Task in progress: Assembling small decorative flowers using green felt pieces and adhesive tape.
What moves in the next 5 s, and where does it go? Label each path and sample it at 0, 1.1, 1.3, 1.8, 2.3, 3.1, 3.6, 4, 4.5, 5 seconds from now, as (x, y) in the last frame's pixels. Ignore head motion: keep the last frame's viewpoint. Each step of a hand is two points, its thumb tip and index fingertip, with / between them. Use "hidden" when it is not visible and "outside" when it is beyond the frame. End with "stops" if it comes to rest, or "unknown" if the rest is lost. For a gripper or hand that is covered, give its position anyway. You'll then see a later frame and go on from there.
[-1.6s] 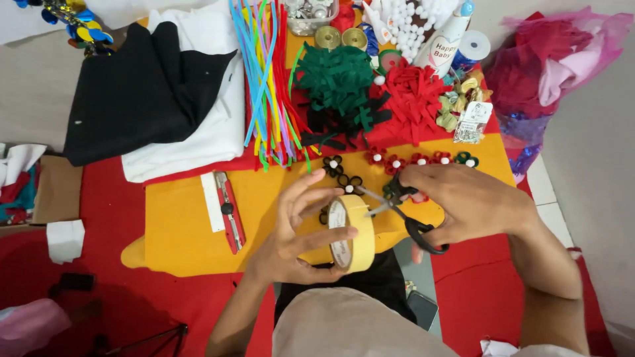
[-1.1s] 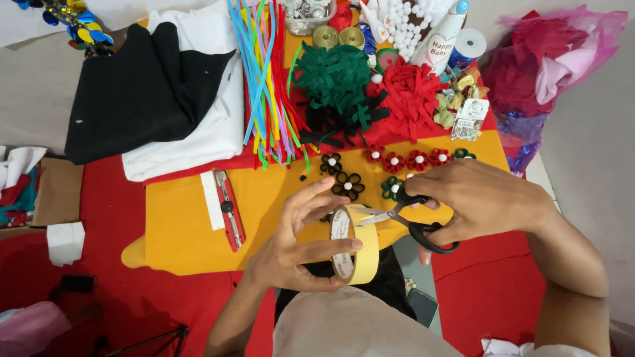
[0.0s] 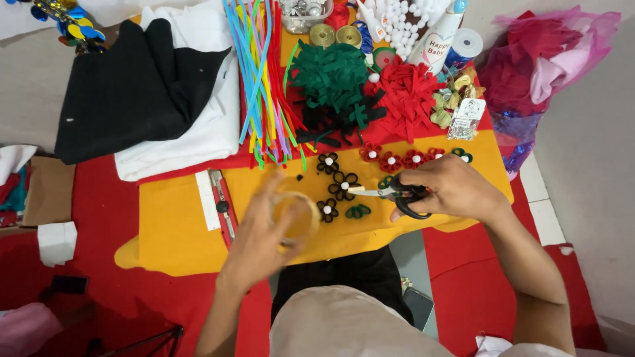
roll of yellow adhesive tape: (294, 220) (269, 210) stops
black-handled scissors: (389, 193) (369, 167) (358, 120) stops
small piece of yellow tape: (356, 189) (321, 191) (320, 196) (320, 193) (357, 178) (413, 183) (394, 195) (388, 200) (379, 203) (362, 196)
green felt strip: (364, 209) (364, 209) (364, 209) (364, 209) (364, 209) (371, 198) (346, 196) (344, 187) stops
left hand: (303, 237)/(300, 204) (309, 192)/(314, 194) (309, 195)/(315, 196) (311, 193)/(313, 197) (343, 211)/(344, 211) (376, 201)/(371, 193) (343, 197)/(344, 188) (346, 193)/(338, 175) (346, 189)/(341, 172) (347, 187)/(336, 180)
right hand: (397, 207)/(397, 189) (382, 181)/(382, 155) (379, 138)/(377, 97) (335, 195)/(334, 180) (364, 179)/(365, 175) (421, 182)/(422, 176) (404, 201)/(402, 193) (397, 202)/(394, 195) (385, 204)/(386, 196) (367, 195)/(372, 190)

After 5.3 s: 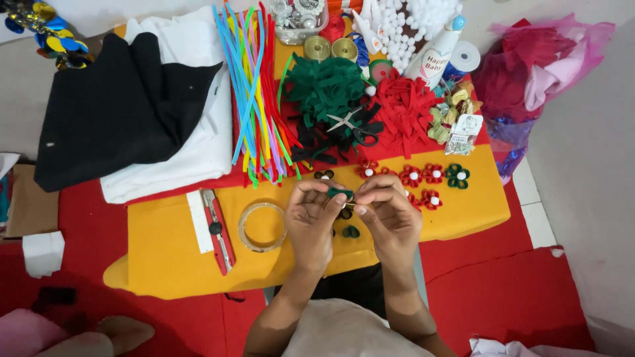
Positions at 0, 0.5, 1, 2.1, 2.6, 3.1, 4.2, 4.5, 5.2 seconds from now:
small piece of yellow tape: (350, 204) (348, 186) hidden hidden hidden hidden hidden hidden hidden
green felt strip: (340, 193) (343, 182) (342, 181) (342, 177) (345, 175) (337, 176) (338, 171) (337, 171) hidden
left hand: (344, 195)/(326, 190) (346, 183)/(328, 180) (348, 183)/(329, 175) (345, 180)/(326, 172) (343, 176)/(336, 164) (335, 176)/(340, 162) (333, 169)/(336, 163) (334, 170)/(340, 160) (335, 174)/(339, 166)
right hand: (354, 200)/(357, 199) (354, 181)/(358, 180) (355, 180)/(357, 177) (350, 178)/(351, 172) (355, 167)/(355, 167) (348, 171)/(344, 171) (341, 175)/(343, 166) (338, 177)/(341, 171) (339, 179)/(340, 175)

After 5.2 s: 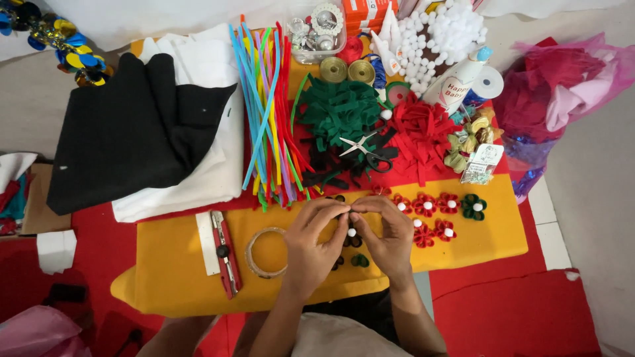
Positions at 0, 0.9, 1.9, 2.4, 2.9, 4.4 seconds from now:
left hand: (347, 211)/(352, 206) (347, 214)/(344, 200) (349, 222)/(345, 210) (348, 218)/(345, 211) (343, 215)/(343, 207) (341, 214)/(339, 213)
right hand: (350, 212)/(352, 208) (351, 214)/(350, 205) (350, 221)/(351, 212) (349, 229)/(355, 205) (348, 226)/(352, 205) (341, 226)/(351, 208)

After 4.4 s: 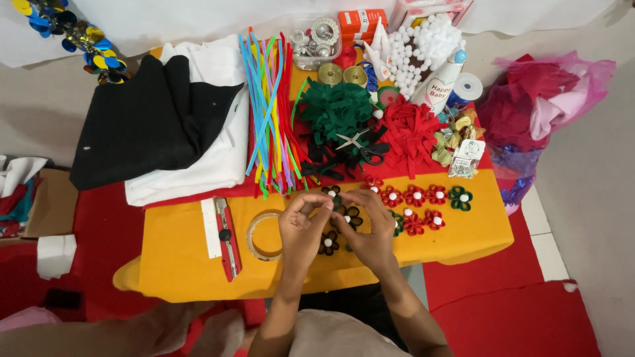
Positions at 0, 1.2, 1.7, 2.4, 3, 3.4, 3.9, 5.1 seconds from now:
green felt strip: (336, 202) (362, 240) stops
green felt strip: hidden hidden hidden hidden hidden hidden (368, 127) (346, 191)
left hand: (331, 202)/(330, 201) (348, 251)/(346, 238) (354, 250)/(350, 241) (356, 251)/(352, 238) (289, 240)/(273, 208) (291, 239)/(272, 207) (291, 238)/(272, 207) (327, 201)/(331, 188)
right hand: (331, 212)/(340, 193) (372, 245)/(359, 233) (368, 245)/(359, 236) (364, 249)/(358, 235) (369, 154)/(363, 149) (355, 146)/(355, 140) (363, 132)/(362, 124) (363, 186)/(361, 181)

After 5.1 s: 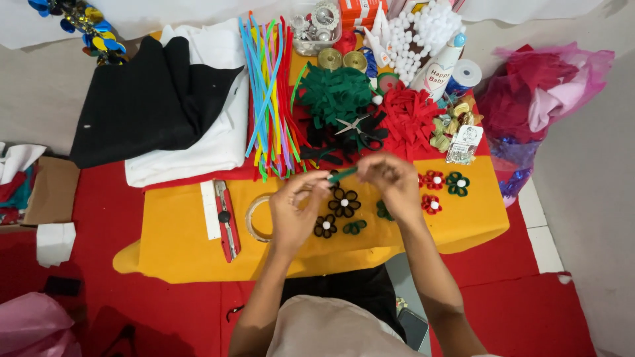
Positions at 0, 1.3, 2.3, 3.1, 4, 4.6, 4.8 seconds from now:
green felt strip: (343, 175) (354, 125) (354, 162) (353, 221) (350, 222) (347, 209) (347, 209)
left hand: (325, 183)/(328, 170) (323, 170)/(320, 147) (341, 167)/(334, 158) (344, 214)/(344, 210) (345, 214)/(349, 208) (340, 202)/(340, 198) (339, 204)/(340, 200)
right hand: (360, 170)/(359, 165) (365, 123)/(367, 121) (368, 161)/(369, 160) (359, 209)/(358, 206) (349, 209)/(357, 201) stops

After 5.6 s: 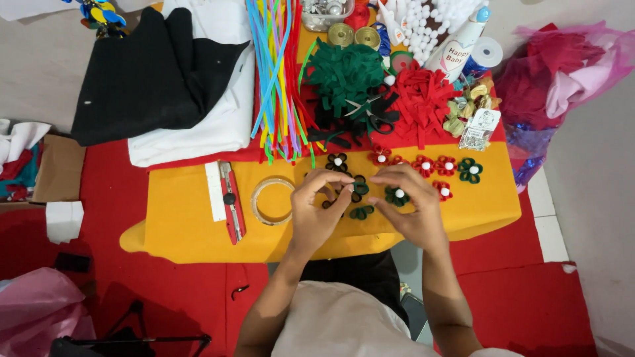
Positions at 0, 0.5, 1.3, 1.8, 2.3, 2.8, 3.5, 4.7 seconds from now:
roll of yellow adhesive tape: (274, 200) (274, 200) (272, 200) (296, 199) (302, 210) (308, 209) (330, 207) (328, 212)
black-handled scissors: (365, 110) (365, 110) (365, 110) (365, 110) (358, 102) (379, 88) (338, 184) (323, 191)
green felt strip: (360, 187) (360, 189) (364, 166) (364, 166) (364, 166) (364, 166) hidden hidden
left hand: (351, 185)/(353, 181) (349, 187)/(352, 185) (297, 223)/(278, 184) (314, 227)/(291, 171) (319, 254)/(303, 176) (325, 250)/(307, 184) (331, 236)/(344, 209) (331, 240)/(344, 210)
right hand: (368, 195)/(370, 178) (360, 191)/(359, 176) (369, 179)/(371, 166) (379, 125)/(377, 94) (383, 119)/(385, 93) (400, 115)/(404, 80) (345, 198)/(347, 168) (350, 197)/(343, 178)

